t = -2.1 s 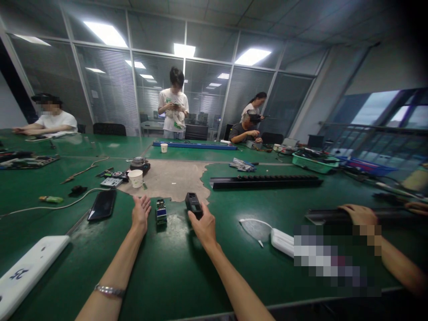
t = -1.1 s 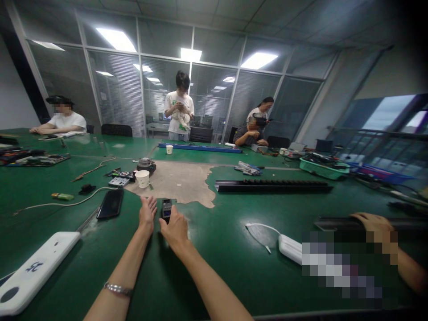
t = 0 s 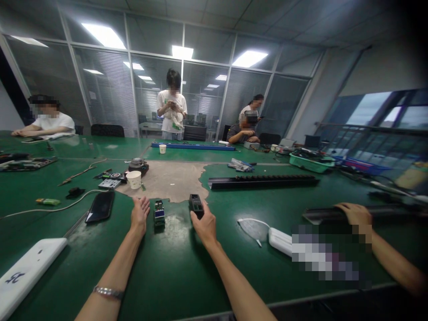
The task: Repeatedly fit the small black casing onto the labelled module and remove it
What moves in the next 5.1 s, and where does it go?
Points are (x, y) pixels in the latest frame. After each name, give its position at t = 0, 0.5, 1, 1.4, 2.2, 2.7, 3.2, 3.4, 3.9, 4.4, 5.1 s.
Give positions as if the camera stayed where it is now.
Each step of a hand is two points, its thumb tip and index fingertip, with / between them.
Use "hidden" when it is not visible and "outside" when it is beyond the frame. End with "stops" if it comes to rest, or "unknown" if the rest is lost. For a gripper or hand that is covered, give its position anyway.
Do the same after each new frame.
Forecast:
small black casing: (196, 206) (197, 208) (166, 201) (158, 208) (160, 204) (195, 205) (194, 209) (193, 208) (162, 205) (159, 212) (167, 197)
left hand: (135, 199)/(147, 196) (133, 200)/(146, 196) (133, 199)/(146, 196) (132, 200)/(146, 196) (133, 199)/(146, 196) (134, 199)/(147, 196) (145, 197)/(154, 196) (141, 197)/(150, 196) (136, 199)/(146, 196) stops
right hand: (196, 212)/(201, 201) (195, 216)/(207, 203) (164, 209)/(176, 194) (155, 216)/(166, 199) (157, 211)/(171, 195) (194, 212)/(203, 198) (192, 218)/(201, 203) (192, 215)/(199, 202) (159, 212)/(167, 200) (154, 225)/(167, 204) (161, 205)/(178, 190)

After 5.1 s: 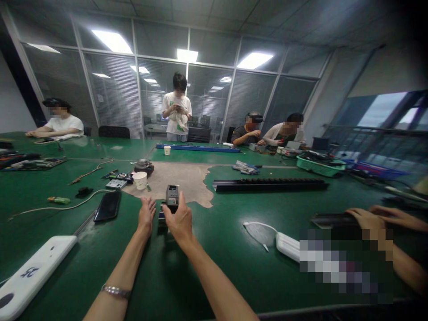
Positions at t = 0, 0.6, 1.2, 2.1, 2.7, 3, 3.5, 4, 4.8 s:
small black casing: (173, 198) (201, 212) (186, 201) (163, 210) (164, 211) (164, 211) (171, 195) (201, 210) (171, 203)
right hand: (168, 207)/(184, 192) (197, 220)/(210, 205) (184, 207)/(196, 196) (158, 221)/(173, 202) (160, 220)/(172, 204) (160, 221)/(173, 205) (168, 204)/(181, 190) (200, 217)/(208, 207) (168, 209)/(176, 199)

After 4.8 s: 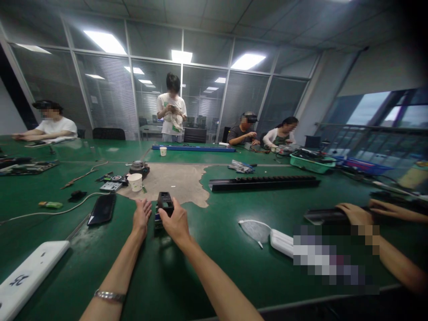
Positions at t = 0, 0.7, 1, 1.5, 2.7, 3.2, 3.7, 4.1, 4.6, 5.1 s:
small black casing: (165, 203) (158, 213) (158, 213) (173, 198) (177, 202) (160, 206) (159, 213) (158, 207) (193, 207) (194, 211)
right hand: (162, 209)/(170, 199) (153, 224)/(167, 204) (153, 225)/(169, 205) (173, 203)/(186, 188) (175, 210)/(186, 197) (157, 213)/(167, 199) (153, 224)/(168, 203) (154, 217)/(166, 201) (192, 213)/(200, 200) (193, 219)/(203, 205)

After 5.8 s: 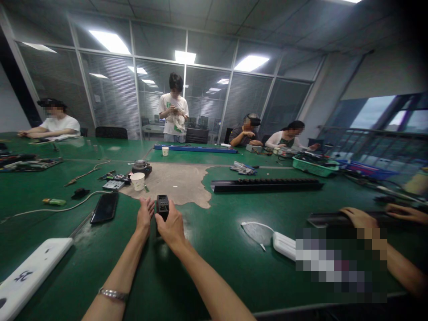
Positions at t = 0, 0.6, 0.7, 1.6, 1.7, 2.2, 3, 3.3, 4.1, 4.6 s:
small black casing: (163, 207) (161, 213) (162, 213) (196, 212) (195, 213) (170, 204) (163, 213) (172, 199) (197, 213) (167, 207)
right hand: (159, 215)/(168, 199) (157, 225)/(169, 207) (158, 222)/(169, 205) (192, 221)/(204, 206) (193, 222)/(202, 207) (168, 212)/(177, 198) (159, 224)/(171, 206) (170, 210)/(182, 194) (195, 221)/(205, 207) (163, 215)/(172, 201)

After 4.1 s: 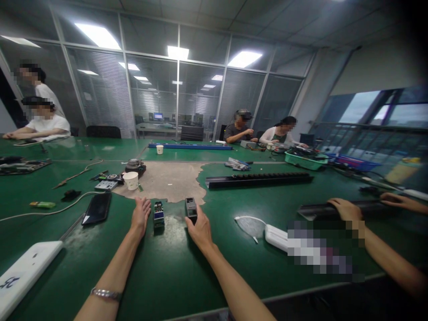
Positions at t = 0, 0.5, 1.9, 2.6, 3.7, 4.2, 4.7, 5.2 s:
small black casing: (191, 210) (160, 205) (172, 198) (189, 210) (157, 210) (157, 210) (176, 199) (194, 208)
right hand: (189, 218)/(198, 203) (156, 213)/(165, 199) (169, 208)/(180, 192) (188, 218)/(197, 203) (153, 222)/(164, 207) (154, 223)/(163, 204) (174, 208)/(182, 193) (193, 215)/(200, 202)

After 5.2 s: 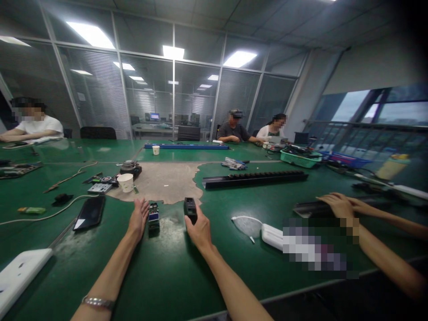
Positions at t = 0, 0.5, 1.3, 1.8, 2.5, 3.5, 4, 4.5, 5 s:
small black casing: (190, 210) (188, 211) (151, 207) (151, 214) (184, 204) (187, 209) (156, 205) (152, 213) (155, 211)
right hand: (189, 217)/(196, 203) (186, 221)/(195, 204) (148, 216)/(155, 201) (146, 227)/(160, 206) (181, 211)/(190, 196) (186, 216)/(192, 203) (153, 211)/(159, 199) (147, 225)/(157, 205) (152, 220)/(161, 203)

